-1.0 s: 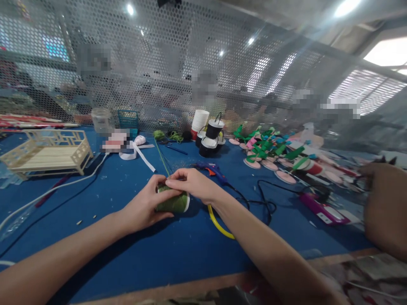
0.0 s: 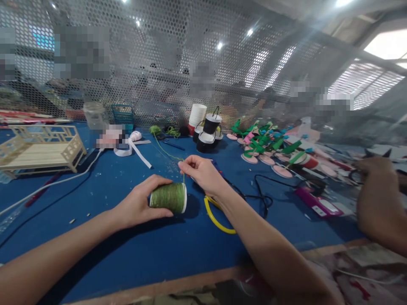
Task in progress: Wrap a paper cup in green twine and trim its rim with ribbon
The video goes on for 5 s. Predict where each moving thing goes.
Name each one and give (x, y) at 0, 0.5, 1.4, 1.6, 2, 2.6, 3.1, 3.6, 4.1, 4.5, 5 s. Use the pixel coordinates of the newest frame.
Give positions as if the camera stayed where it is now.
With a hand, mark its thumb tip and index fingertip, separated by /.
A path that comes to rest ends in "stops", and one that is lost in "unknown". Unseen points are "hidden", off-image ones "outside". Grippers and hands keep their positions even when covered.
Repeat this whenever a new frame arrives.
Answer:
paper cup wrapped in green twine: (169, 198) (170, 196) (171, 195) (167, 189) (167, 189) (165, 187) (169, 197) (169, 201) (164, 190) (158, 184) (156, 179)
blue hot glue gun: (215, 164) (215, 164) (215, 164) (215, 164) (215, 164) (215, 164) (215, 164) (210, 163) (207, 163) (200, 157) (205, 172)
green twine strand: (173, 158) (170, 159) (168, 158) (159, 151) stops
left hand: (173, 212)/(173, 184) (172, 212)/(174, 182) (172, 211)/(173, 181) (170, 203)/(171, 177) (169, 202)/(171, 177) (170, 201)/(167, 175) (173, 210)/(175, 181) (173, 214)/(178, 186) (168, 201)/(170, 177) (165, 193)/(163, 171) (163, 188)/(160, 168)
right hand: (177, 162)/(183, 169) (173, 167)/(180, 173) (174, 166)/(179, 172) (184, 157)/(189, 171) (172, 185)/(179, 188) (171, 192)/(171, 192) (186, 164)/(174, 177) (189, 153)/(177, 165) (212, 171)/(210, 168) (197, 170)/(200, 173) (197, 185)/(199, 188)

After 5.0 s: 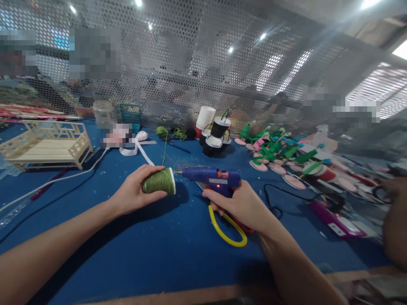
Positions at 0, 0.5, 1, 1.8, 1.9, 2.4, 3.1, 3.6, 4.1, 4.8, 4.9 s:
paper cup wrapped in green twine: (160, 181) (159, 180) (160, 183) (164, 188) (164, 188) (166, 189) (167, 190) (164, 186) (161, 184) stops
blue hot glue gun: (213, 178) (209, 186) (210, 187) (211, 184) (211, 184) (212, 182) (213, 182) (212, 185) (211, 188) (210, 188) (213, 182)
left hand: (166, 191)/(165, 169) (166, 190)/(164, 169) (166, 192)/(165, 170) (164, 197)/(171, 176) (164, 198)/(172, 177) (164, 197)/(174, 182) (166, 198)/(177, 187) (164, 196)/(172, 178) (164, 194)/(168, 172) (165, 192)/(165, 170) (165, 192)/(165, 170)
right hand: (202, 191)/(205, 194) (201, 196)/(213, 203) (203, 197)/(211, 203) (205, 194)/(210, 199) (205, 193)/(207, 197) (206, 192)/(209, 198) (207, 193)/(213, 200) (206, 195)/(212, 203) (206, 198)/(218, 208) (205, 199)/(212, 207) (206, 197)/(211, 200)

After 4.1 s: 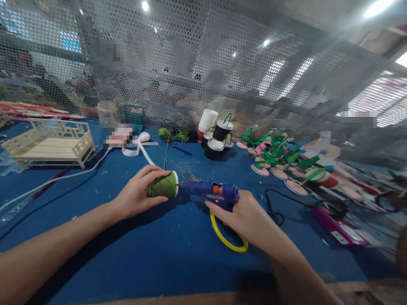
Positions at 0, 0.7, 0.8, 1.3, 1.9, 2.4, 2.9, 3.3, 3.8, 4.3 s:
paper cup wrapped in green twine: (163, 185) (161, 184) (162, 184) (163, 186) (170, 197) (172, 200) (170, 196) (171, 201) (172, 198) (172, 197)
blue hot glue gun: (214, 191) (212, 191) (215, 185) (214, 163) (221, 173) stops
green twine strand: (166, 154) (166, 154) (166, 154) (166, 154) (170, 156) (174, 158) (187, 152) (185, 156) (182, 157) (180, 158)
left hand: (166, 195)/(170, 174) (167, 193)/(167, 171) (167, 194)/(168, 172) (164, 197)/(170, 177) (167, 206)/(179, 188) (168, 210)/(182, 193) (174, 207)/(172, 183) (174, 214)/(176, 188) (175, 215)/(179, 186) (174, 213)/(179, 184)
right hand: (208, 201)/(220, 211) (207, 202)/(213, 210) (208, 199)/(213, 203) (212, 164)/(217, 174) (165, 175)/(168, 183) (168, 177)/(170, 181) (188, 159)/(191, 166) (185, 161)/(189, 168) (181, 167)/(185, 174) (180, 169)/(184, 176)

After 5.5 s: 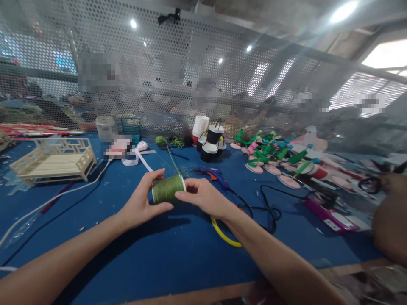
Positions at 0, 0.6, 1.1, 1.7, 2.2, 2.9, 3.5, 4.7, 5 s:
paper cup wrapped in green twine: (169, 190) (167, 193) (175, 206) (173, 205) (169, 198) (163, 189) (163, 189) (167, 194) (168, 194)
blue hot glue gun: (214, 174) (214, 174) (214, 174) (214, 174) (213, 164) (210, 184) (209, 188) (210, 183) (210, 181)
left hand: (172, 203)/(165, 171) (174, 203)/(170, 181) (178, 218)/(177, 189) (177, 216)/(179, 191) (175, 209)/(175, 187) (170, 197)/(166, 179) (170, 196)/(166, 179) (171, 205)/(173, 183) (169, 205)/(173, 185)
right hand: (174, 195)/(175, 195) (176, 202)/(174, 201) (190, 173)/(174, 184) (215, 154)/(213, 163) (218, 174)/(218, 167) (207, 196)/(214, 200) (207, 198)/(218, 204) (208, 192)/(217, 200) (207, 192)/(214, 198)

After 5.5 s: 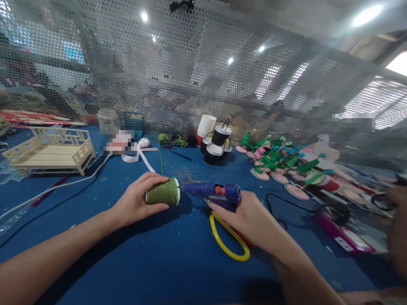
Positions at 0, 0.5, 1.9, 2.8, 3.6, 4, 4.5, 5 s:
paper cup wrapped in green twine: (163, 192) (162, 190) (168, 197) (168, 198) (172, 208) (169, 201) (170, 207) (170, 205)
blue hot glue gun: (215, 192) (213, 197) (214, 187) (212, 171) (220, 180) stops
green twine strand: (161, 159) (161, 159) (161, 159) (161, 159) (167, 167) (178, 160) (180, 164) (173, 167)
left hand: (167, 203)/(168, 181) (166, 200)/(166, 178) (167, 207)/(176, 190) (167, 209)/(175, 189) (168, 217)/(180, 199) (173, 216)/(172, 185) (173, 220)/(173, 192) (173, 223)/(175, 191)
right hand: (211, 202)/(222, 211) (210, 205)/(220, 215) (211, 197)/(222, 208) (210, 171)/(218, 181) (169, 190)/(169, 190) (181, 170)/(185, 172) (182, 169)/(186, 172) (176, 178)/(181, 180)

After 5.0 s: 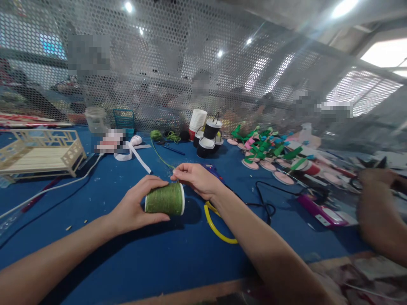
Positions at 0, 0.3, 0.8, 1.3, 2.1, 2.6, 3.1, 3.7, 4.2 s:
paper cup wrapped in green twine: (165, 199) (166, 197) (164, 194) (163, 190) (161, 191) (164, 197) (164, 199) (160, 189) (154, 184)
blue hot glue gun: (212, 169) (212, 169) (212, 169) (212, 169) (212, 169) (212, 169) (208, 164) (206, 161) (202, 177)
green twine strand: (165, 162) (165, 163) (163, 163) (157, 159) stops
right hand: (169, 173)/(175, 175) (169, 175)/(176, 176) (168, 176)/(174, 177) (176, 162)/(178, 179) (166, 196)/(164, 194) (182, 165)/(166, 180) (186, 155)/(181, 167) (212, 172)/(212, 164) (195, 188)/(193, 183)

